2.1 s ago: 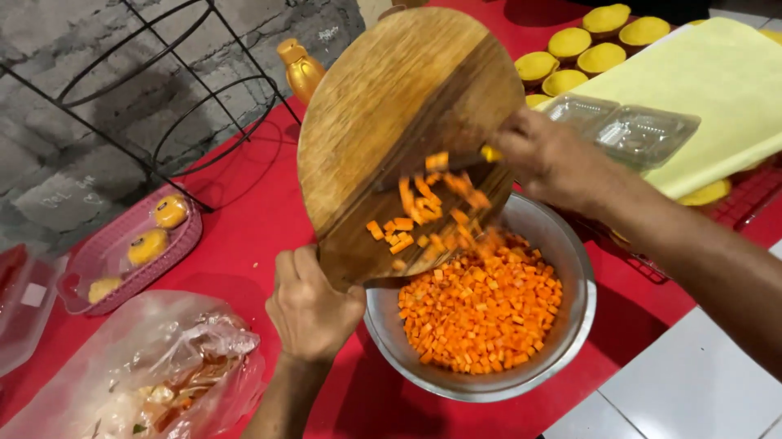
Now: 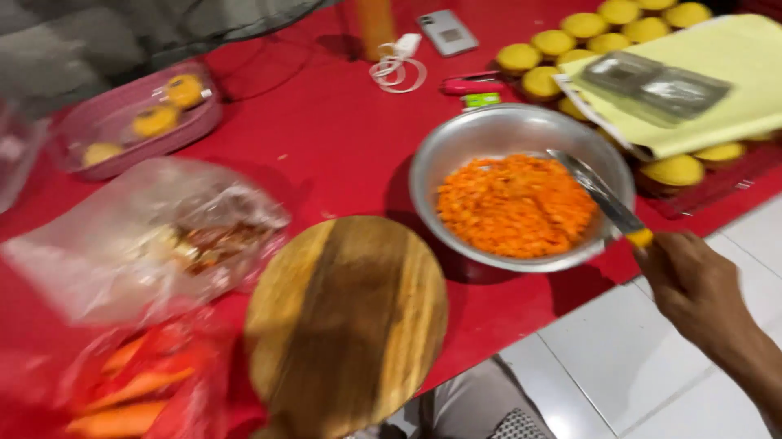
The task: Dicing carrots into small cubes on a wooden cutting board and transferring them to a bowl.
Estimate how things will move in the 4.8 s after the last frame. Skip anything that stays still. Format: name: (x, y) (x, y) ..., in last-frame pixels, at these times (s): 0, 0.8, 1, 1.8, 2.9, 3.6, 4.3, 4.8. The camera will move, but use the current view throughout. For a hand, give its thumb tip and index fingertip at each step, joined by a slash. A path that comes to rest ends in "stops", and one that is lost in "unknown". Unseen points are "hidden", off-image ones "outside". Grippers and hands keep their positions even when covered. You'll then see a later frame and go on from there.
round wooden cutting board: (347, 323) (375, 283) stops
yellow-handled knife: (611, 207) (452, 294) (458, 292) (467, 288) (464, 294) (454, 302) (417, 304) (410, 305)
red plastic bag: (141, 384) (141, 384) outside (143, 361) stops
large peeled carrot: hidden outside outside outside outside (342, 339) (342, 327) (334, 330)
left hand: (326, 422)/(317, 401) (242, 407)/(175, 400) outside/(246, 422) outside outside (399, 294)/(386, 285) (393, 296)/(385, 287) (391, 295)/(406, 277)
right hand: (640, 260)/(644, 251) (465, 334)/(472, 339) (463, 330)/(467, 331) (462, 325)/(469, 330) (456, 333)/(462, 342) (458, 337)/(466, 336) (472, 356)/(445, 347) (466, 354)/(443, 352)

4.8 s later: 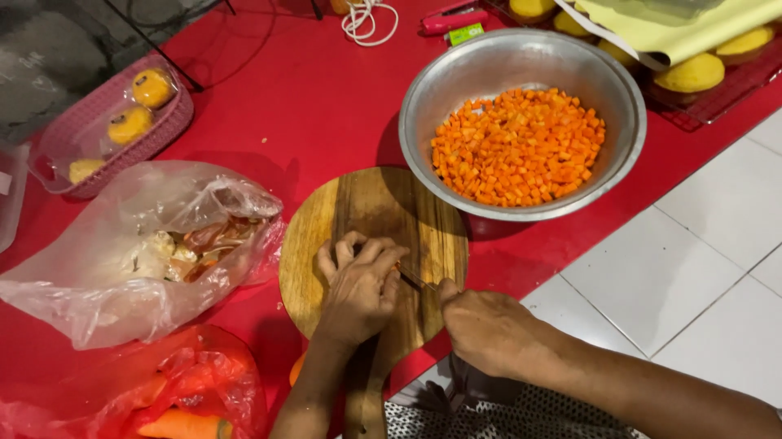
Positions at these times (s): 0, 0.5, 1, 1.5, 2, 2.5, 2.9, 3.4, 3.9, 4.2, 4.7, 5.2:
yellow-handled knife: (415, 282) (412, 276) (419, 274) (438, 279) (445, 276) (416, 268) (396, 269) (403, 271) (388, 267) (388, 265) (385, 259) (391, 271)
large peeled carrot: (342, 320) (340, 316) (352, 304) (345, 315) (350, 304) (359, 285) (357, 282) (357, 284) (359, 281) (353, 286) (356, 293) (352, 279)
small thin carrot piece: hidden hidden hidden hidden hidden hidden hidden hidden hidden (375, 180) (369, 195) (369, 195)
left hand: (393, 275)/(407, 253) (389, 278)/(405, 262) (398, 268)/(408, 265) (200, 217)/(206, 221) (372, 313)/(367, 275) (369, 290)/(361, 279) (365, 284)/(359, 276) (404, 241)/(398, 233) (401, 232)/(401, 217) (384, 196)/(379, 174) (353, 314)/(334, 280) (354, 297)/(341, 271)
right hand: (480, 322)/(456, 323) (472, 312)/(453, 315) (483, 313)/(466, 304) (485, 310)/(477, 309) (466, 310)/(474, 307) (453, 313)/(452, 313) (422, 308)/(429, 308) (422, 310)/(424, 298) (409, 292)/(416, 288) (412, 295)/(419, 291) (424, 304)/(427, 307) (411, 305)/(418, 291)

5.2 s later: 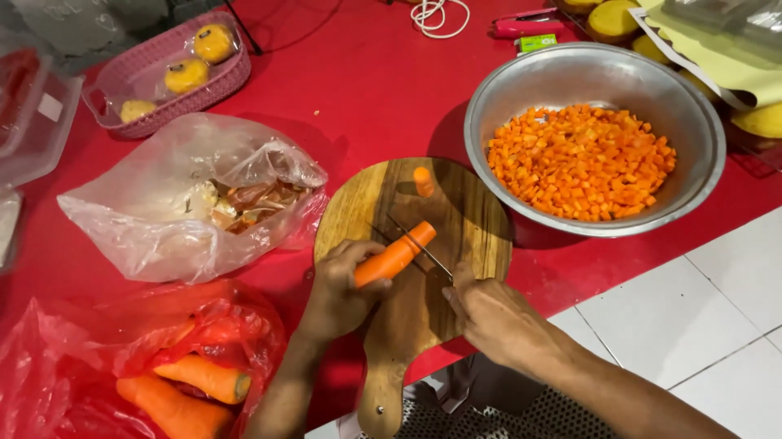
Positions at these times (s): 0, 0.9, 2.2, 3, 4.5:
yellow-handled knife: (431, 259) (401, 258) (398, 264) (408, 276) (401, 270)
large peeled carrot: (389, 260) (385, 256) (393, 261) (399, 280) (399, 280)
left hand: (390, 277)/(381, 249) (388, 276)/(379, 256) (390, 278)/(382, 258) (404, 166)/(411, 164) (379, 199)/(358, 182)
right hand: (447, 296)/(453, 283) (421, 299)/(430, 297) (426, 311)/(426, 301) (436, 327)/(438, 309) (432, 334)/(437, 304)

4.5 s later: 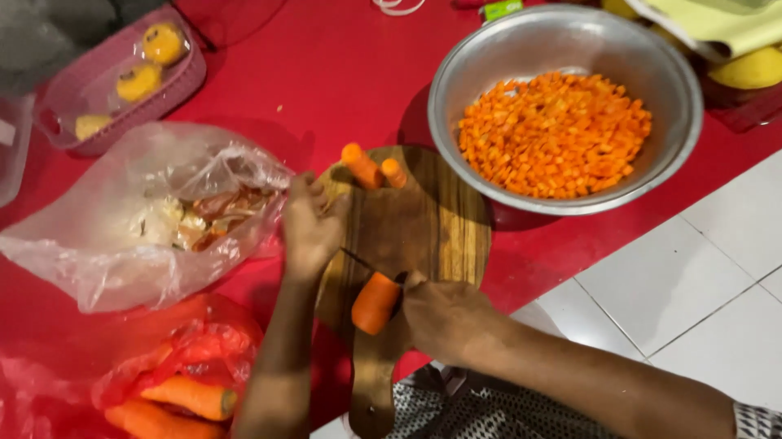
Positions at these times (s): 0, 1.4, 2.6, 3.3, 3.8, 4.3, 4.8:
yellow-handled knife: (376, 271) (436, 293) (419, 290) (421, 286) (420, 289) (435, 286) (494, 283)
large peeled carrot: (375, 304) (413, 282) (402, 278) (397, 273) (396, 270) (380, 269) (293, 198)
left hand: (346, 199)/(324, 183) (385, 253)/(381, 267) (377, 254)/(374, 268) (374, 253)/(369, 265) (373, 253)/(367, 264) (365, 237)/(367, 253) (308, 179)/(289, 196)
right hand: (414, 334)/(417, 302) (478, 350)/(459, 331) (438, 343)/(442, 327) (441, 323)/(435, 319) (427, 307)/(430, 317) (462, 338)/(468, 319) (508, 318)/(515, 320)

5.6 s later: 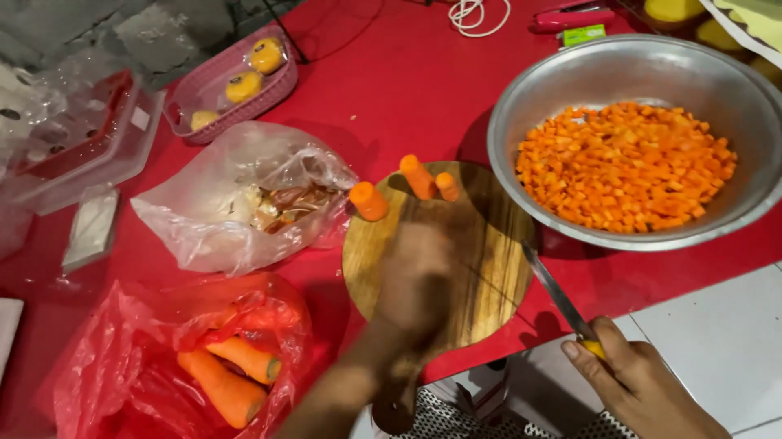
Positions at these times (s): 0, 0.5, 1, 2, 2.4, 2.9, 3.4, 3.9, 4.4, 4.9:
yellow-handled knife: (565, 305) (532, 296) (506, 301) (261, 342) (255, 248) (259, 259) (320, 284) (474, 272) (502, 292) (489, 292)
red plastic bag: (183, 360) (183, 360) (183, 360) (154, 409) (193, 400) (210, 386) (246, 290) stops
slender peeled carrot: hidden hidden hidden (207, 302) (207, 302) (258, 274) (220, 294) (325, 302) (427, 291) (435, 299)
left hand: (422, 249)/(431, 247) (372, 214)/(361, 195) (214, 372)/(209, 387) (122, 320)/(143, 286) (136, 312)/(156, 307) (267, 287)/(269, 261) (261, 297)/(262, 273) (390, 307)/(386, 266) (470, 266)/(451, 278) (472, 259)/(453, 275)
right hand: (571, 352)/(587, 355) (551, 353)/(561, 348) (531, 359)/(539, 349) (286, 367)/(300, 356) (277, 272)/(291, 265) (281, 280)/(291, 282) (338, 318)/(365, 329) (481, 316)/(499, 331) (518, 341)/(524, 340) (523, 370)/(511, 347)

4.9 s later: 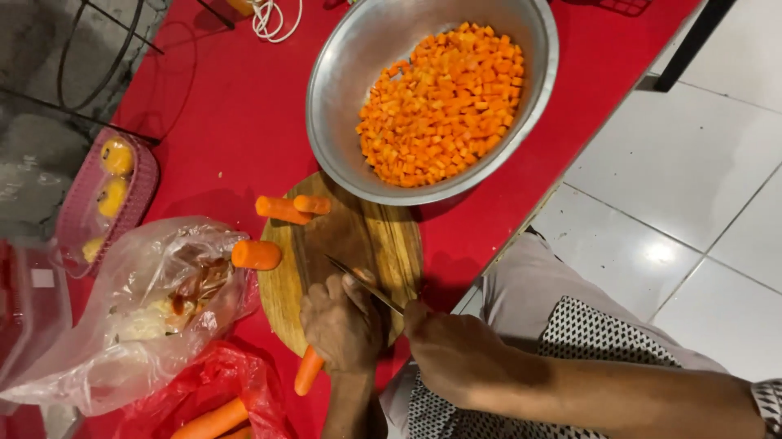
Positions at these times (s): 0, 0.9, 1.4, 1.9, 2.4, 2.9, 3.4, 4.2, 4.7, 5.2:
yellow-handled knife: (381, 296) (372, 287) (380, 294) (382, 290) (408, 257) (418, 250) (421, 254) (407, 274) (418, 277) (401, 266)
slender peeled carrot: (330, 335) (329, 343) (324, 351) (309, 307) (279, 319) (256, 352) (314, 337) (344, 309) (346, 313) (338, 305)
left hand: (345, 278)/(347, 297) (353, 278)/(349, 294) (347, 278)/(346, 295) (279, 285)/(315, 282) (331, 258)/(321, 257) (301, 304)/(308, 297) (352, 324)/(332, 280) (366, 296)/(351, 271) (381, 269)/(379, 263) (378, 259)/(372, 259)
right hand: (440, 351)/(423, 335) (399, 328)/(405, 314) (425, 330)/(424, 337) (403, 317)/(425, 312) (424, 290)/(450, 299) (434, 285)/(446, 294) (430, 286)/(439, 292) (432, 311)/(448, 312) (443, 324)/(456, 320) (448, 310)/(444, 312)

